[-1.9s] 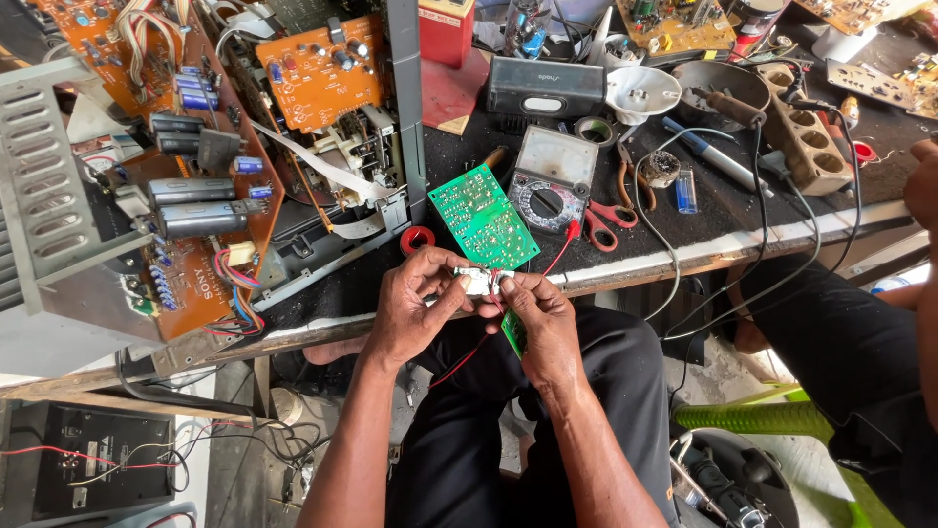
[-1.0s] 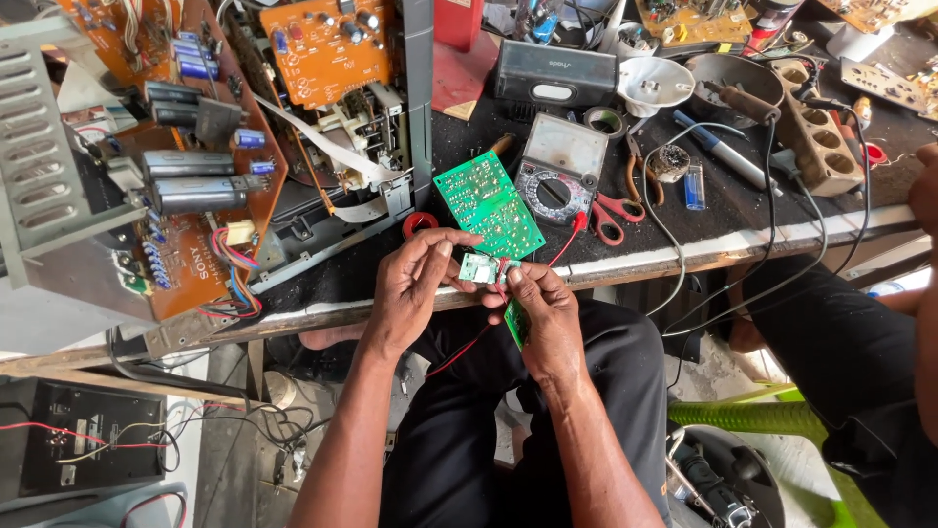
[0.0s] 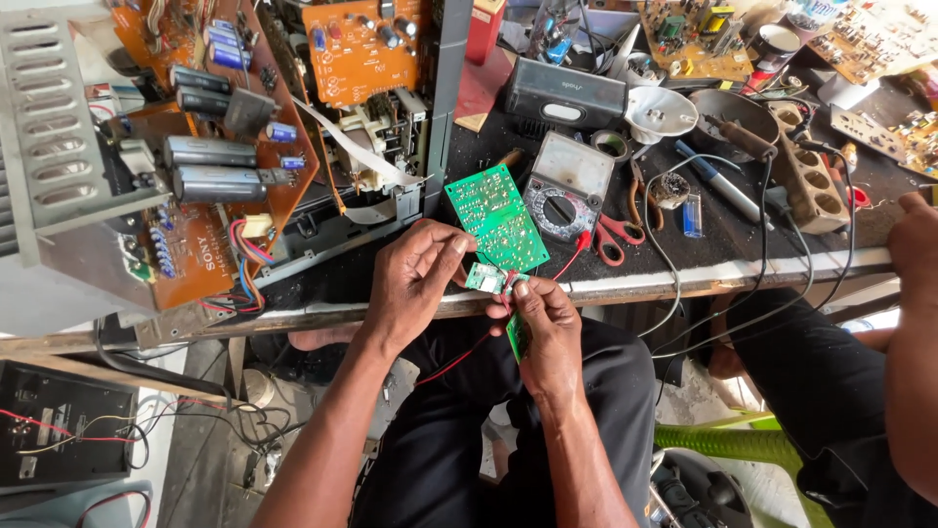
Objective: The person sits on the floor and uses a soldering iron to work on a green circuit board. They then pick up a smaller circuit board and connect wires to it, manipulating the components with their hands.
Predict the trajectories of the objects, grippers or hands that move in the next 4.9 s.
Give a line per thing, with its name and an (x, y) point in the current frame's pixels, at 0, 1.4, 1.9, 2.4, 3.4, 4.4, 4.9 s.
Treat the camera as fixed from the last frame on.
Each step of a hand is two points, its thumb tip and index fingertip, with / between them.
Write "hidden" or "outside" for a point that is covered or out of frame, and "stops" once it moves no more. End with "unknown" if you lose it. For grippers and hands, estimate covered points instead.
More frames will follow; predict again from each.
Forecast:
left hand: (463, 240)/(474, 238) (481, 269)/(488, 259) stops

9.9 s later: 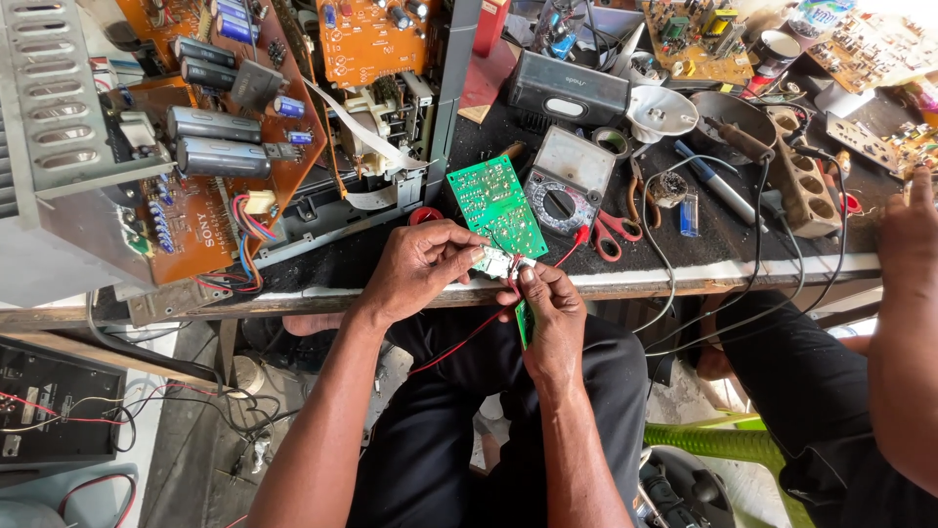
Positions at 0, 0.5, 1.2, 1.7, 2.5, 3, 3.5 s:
small circuit board with wires: (494, 264) (494, 263) (494, 260) (489, 250) (494, 242) stops
narrow green circuit board: (522, 324) (521, 324) (520, 322) (515, 319) (521, 301) (523, 297) hidden
left hand: (481, 257)/(488, 245) (480, 257)/(489, 244) (480, 254)/(487, 241) (476, 240)/(482, 229) stops
right hand: (526, 271)/(522, 270) (527, 271)/(522, 270) (525, 270)/(521, 271) (522, 263)/(519, 266) (521, 249)/(525, 250) (524, 241)/(526, 242) (526, 237)/(524, 241)

